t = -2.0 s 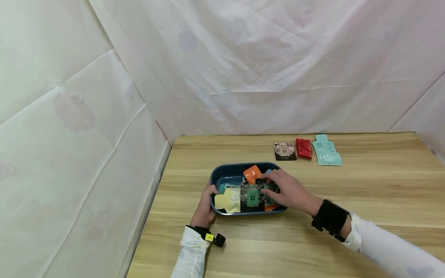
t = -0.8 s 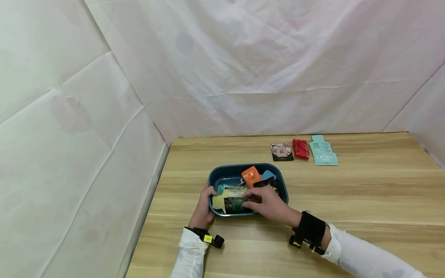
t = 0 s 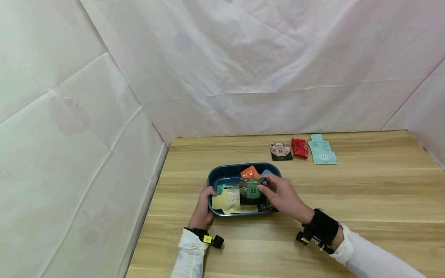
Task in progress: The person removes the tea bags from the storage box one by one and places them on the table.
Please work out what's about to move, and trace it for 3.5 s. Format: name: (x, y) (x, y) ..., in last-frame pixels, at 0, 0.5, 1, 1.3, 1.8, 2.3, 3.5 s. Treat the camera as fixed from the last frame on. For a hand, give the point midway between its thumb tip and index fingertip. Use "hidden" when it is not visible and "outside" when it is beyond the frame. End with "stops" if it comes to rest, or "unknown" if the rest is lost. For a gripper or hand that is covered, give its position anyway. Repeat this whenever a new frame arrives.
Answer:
green and black tea packet: (253, 191) (283, 172) (324, 161) (348, 154) stops
right hand: (259, 185) (292, 167) (334, 156) (358, 155) (361, 156) (364, 151) (302, 150)

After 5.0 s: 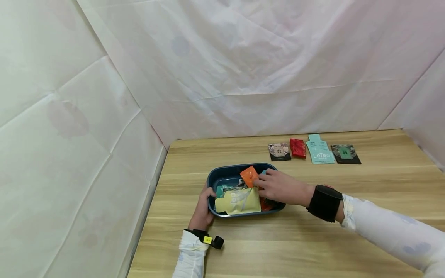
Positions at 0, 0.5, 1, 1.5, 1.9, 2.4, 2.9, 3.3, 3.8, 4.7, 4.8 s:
dark floral green tea packet: hidden (270, 196) (283, 176) (329, 158) (375, 151) (378, 155) (372, 154) (369, 154) (370, 155) (374, 156) (374, 156)
right hand: (266, 193) (272, 190) (288, 178) (341, 163) (387, 151) (391, 151) (391, 154) (391, 149) (365, 143) (298, 146) (292, 148)

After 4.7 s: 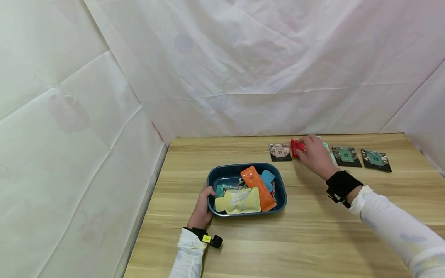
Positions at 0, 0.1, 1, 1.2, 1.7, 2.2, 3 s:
long orange tea packet: (259, 188) (259, 188) (259, 188) (259, 188) (255, 186) (257, 185) (263, 173)
right hand: (300, 147) (293, 149) (261, 179) (260, 182) (258, 183) (258, 182) (266, 169)

